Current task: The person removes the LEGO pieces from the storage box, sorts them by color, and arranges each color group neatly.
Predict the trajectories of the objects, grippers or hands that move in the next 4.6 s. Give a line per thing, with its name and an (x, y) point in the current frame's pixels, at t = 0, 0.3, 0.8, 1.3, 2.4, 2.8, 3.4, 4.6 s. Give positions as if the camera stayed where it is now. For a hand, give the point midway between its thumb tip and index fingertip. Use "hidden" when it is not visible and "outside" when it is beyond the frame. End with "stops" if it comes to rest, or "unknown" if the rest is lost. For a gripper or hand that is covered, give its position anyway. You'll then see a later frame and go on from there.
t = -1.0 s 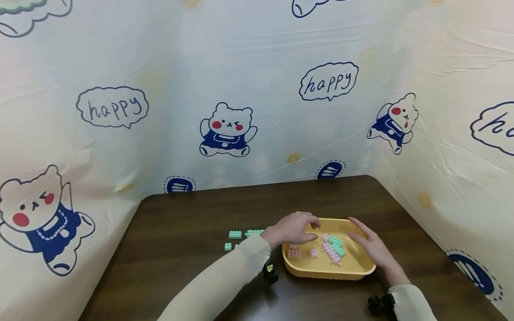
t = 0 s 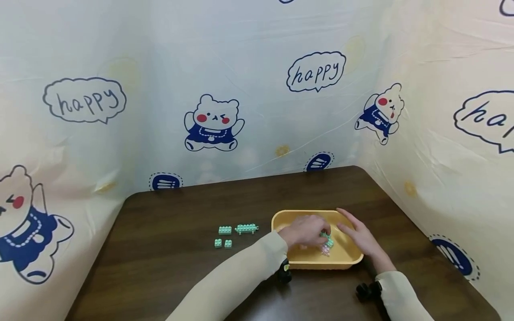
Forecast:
mint green 2x4 brick: (328, 242) (328, 243) (328, 243) (330, 243) (330, 236) (312, 226) (273, 222) (237, 243)
left hand: (321, 240) (320, 243) (319, 246) (321, 246) (324, 238) (307, 228) (268, 223) (232, 243)

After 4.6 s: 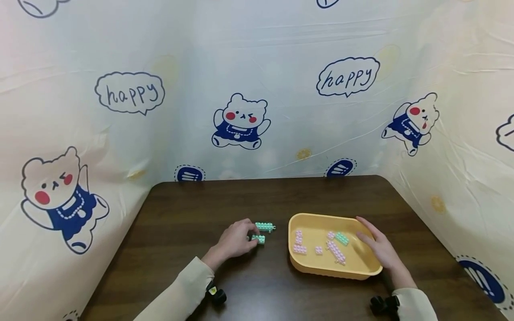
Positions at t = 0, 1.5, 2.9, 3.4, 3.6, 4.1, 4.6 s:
left hand: (251, 239) (251, 240) (319, 233) (330, 232) (332, 232) (339, 239) (340, 240)

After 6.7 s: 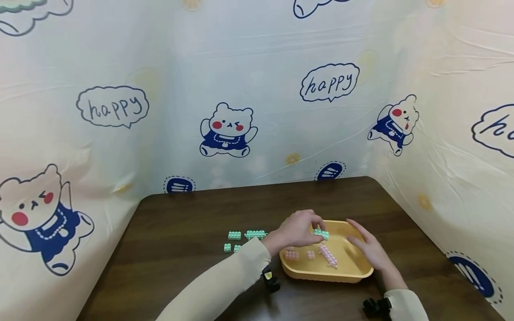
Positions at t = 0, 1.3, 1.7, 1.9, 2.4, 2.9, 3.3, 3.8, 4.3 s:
mint green 2x4 brick: (321, 234) (263, 242) (265, 246) stops
left hand: (318, 238) (259, 244) (260, 249) (259, 249) (259, 249) (259, 250) (259, 244) (280, 234) (309, 241)

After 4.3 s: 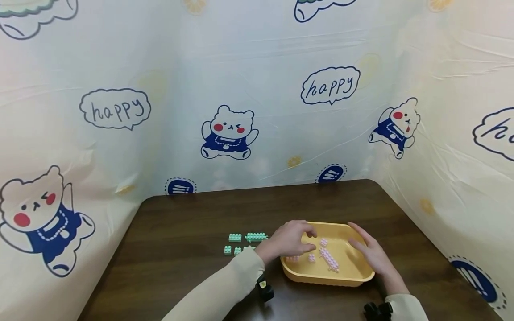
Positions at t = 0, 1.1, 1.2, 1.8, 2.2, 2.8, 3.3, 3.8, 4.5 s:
long pink brick with axles: (329, 259) (329, 259) (332, 261) (332, 260) (331, 260) (327, 247) (296, 229) (253, 237) (226, 268)
left hand: (309, 244) (326, 258) (326, 260) (322, 261) (322, 261) (319, 250) (292, 232) (249, 239) (223, 269)

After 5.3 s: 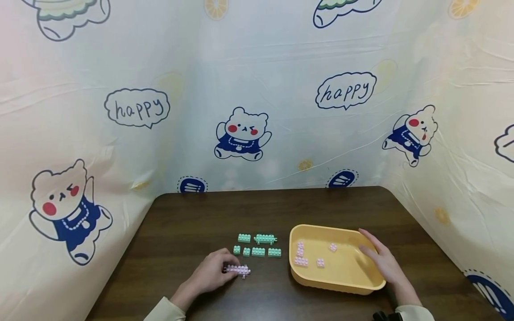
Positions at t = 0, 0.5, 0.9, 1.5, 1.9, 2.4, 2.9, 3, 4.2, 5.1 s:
pink 2x4 brick: (301, 261) (301, 261) (301, 261) (301, 261) (301, 261) (301, 261) (304, 262) (304, 262) (304, 258) (292, 252)
left hand: (231, 272) (231, 273) (230, 268) (253, 245) (283, 241) (296, 251) (293, 261) (293, 262) (293, 258) (283, 253)

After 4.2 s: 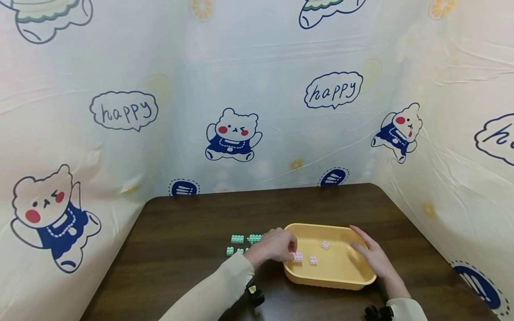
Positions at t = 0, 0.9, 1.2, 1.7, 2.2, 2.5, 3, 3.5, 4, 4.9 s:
pink 2x4 brick: (296, 257) (285, 251) (272, 256) (254, 266) (252, 272) (251, 271) (252, 271) (252, 272) (252, 272) hidden
left hand: (285, 257) (275, 252) (261, 256) (244, 267) (241, 273) (241, 273) (242, 272) (249, 262) (270, 247) (303, 250)

